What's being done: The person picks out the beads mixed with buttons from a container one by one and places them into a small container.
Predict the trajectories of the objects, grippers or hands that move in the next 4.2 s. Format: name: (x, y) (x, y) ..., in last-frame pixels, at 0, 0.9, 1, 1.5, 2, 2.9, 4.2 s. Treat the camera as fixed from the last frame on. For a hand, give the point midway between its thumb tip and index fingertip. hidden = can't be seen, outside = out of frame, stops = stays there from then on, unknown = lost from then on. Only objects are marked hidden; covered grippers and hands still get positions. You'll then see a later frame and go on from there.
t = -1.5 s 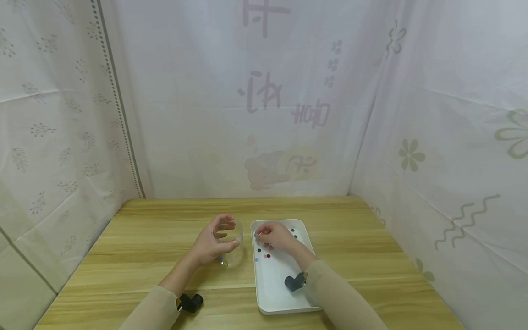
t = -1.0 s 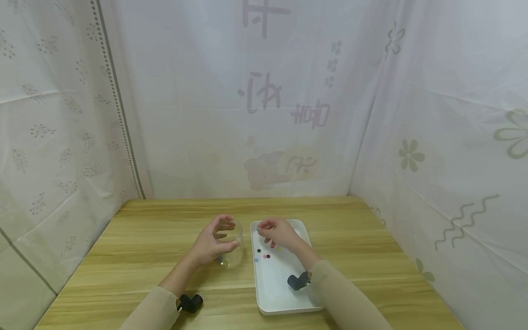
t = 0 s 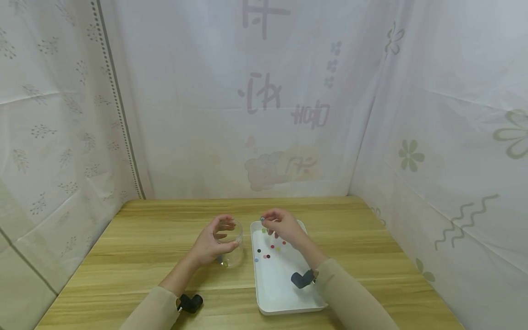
blue-gray glass bead: (262, 219) (255, 216) (254, 216) (248, 217) (242, 219) (230, 219) hidden
right hand: (271, 222) (264, 219) (262, 219) (257, 220) (251, 222) (239, 220) (244, 214)

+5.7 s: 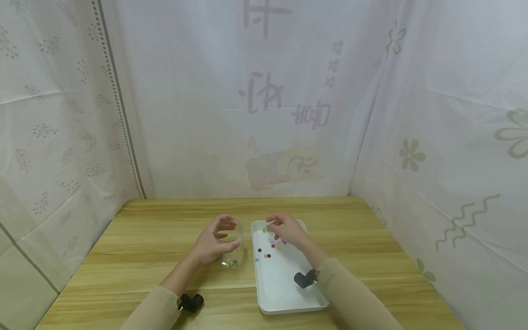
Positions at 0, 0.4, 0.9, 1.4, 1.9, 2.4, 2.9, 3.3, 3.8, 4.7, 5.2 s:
pale translucent bead: hidden (265, 230) (265, 230) (259, 233) (257, 234) (256, 236) (254, 238) (255, 237) (256, 238) (259, 231) (264, 222)
right hand: (276, 225) (278, 231) (274, 234) (270, 236) (269, 237) (267, 238) (266, 239) (265, 239) (265, 241) (268, 233) (272, 225)

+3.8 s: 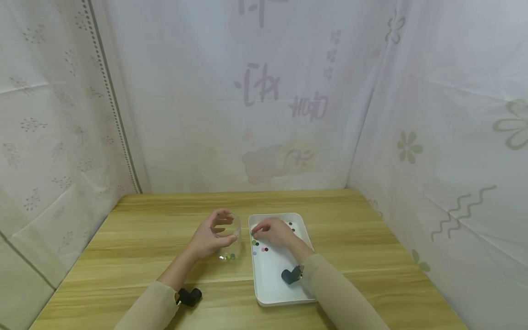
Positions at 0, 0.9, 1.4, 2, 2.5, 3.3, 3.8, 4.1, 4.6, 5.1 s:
pale translucent bead: (253, 233) (257, 226) (261, 217) (264, 209) (261, 207) (250, 207) (242, 208) (236, 210) (228, 213) hidden
right hand: (262, 235) (266, 228) (269, 220) (273, 212) (270, 210) (258, 210) (250, 211) (244, 213) (238, 215) (235, 216)

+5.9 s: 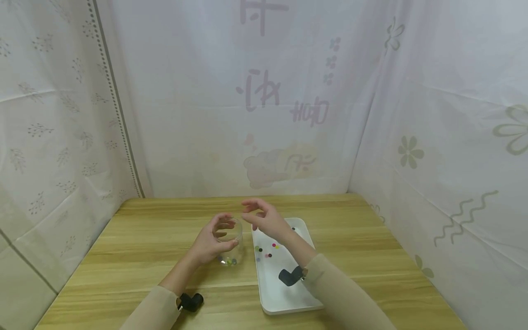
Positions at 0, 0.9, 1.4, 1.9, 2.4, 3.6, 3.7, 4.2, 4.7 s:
yellow-green bead: (257, 248) (257, 248) (257, 248) (257, 248) (257, 248) (256, 246) (256, 246) (258, 240) (261, 233)
right hand: (250, 211) (268, 225) (268, 236) (267, 242) (267, 246) (266, 249) (266, 248) (268, 243) (269, 236)

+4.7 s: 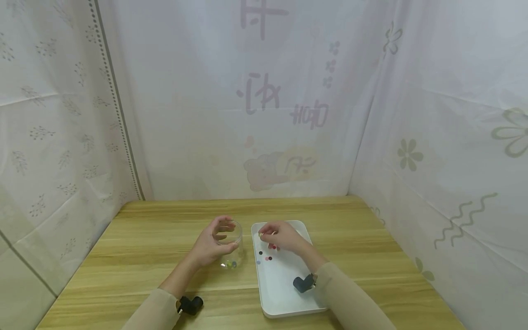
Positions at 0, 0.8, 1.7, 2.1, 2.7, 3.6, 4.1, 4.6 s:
yellow-green bead: (261, 235) (261, 224) (256, 216) (251, 216) (242, 217) (230, 218) (227, 219) hidden
right hand: (269, 238) (270, 225) (265, 218) (260, 218) (251, 220) (238, 221) (236, 221) (235, 218)

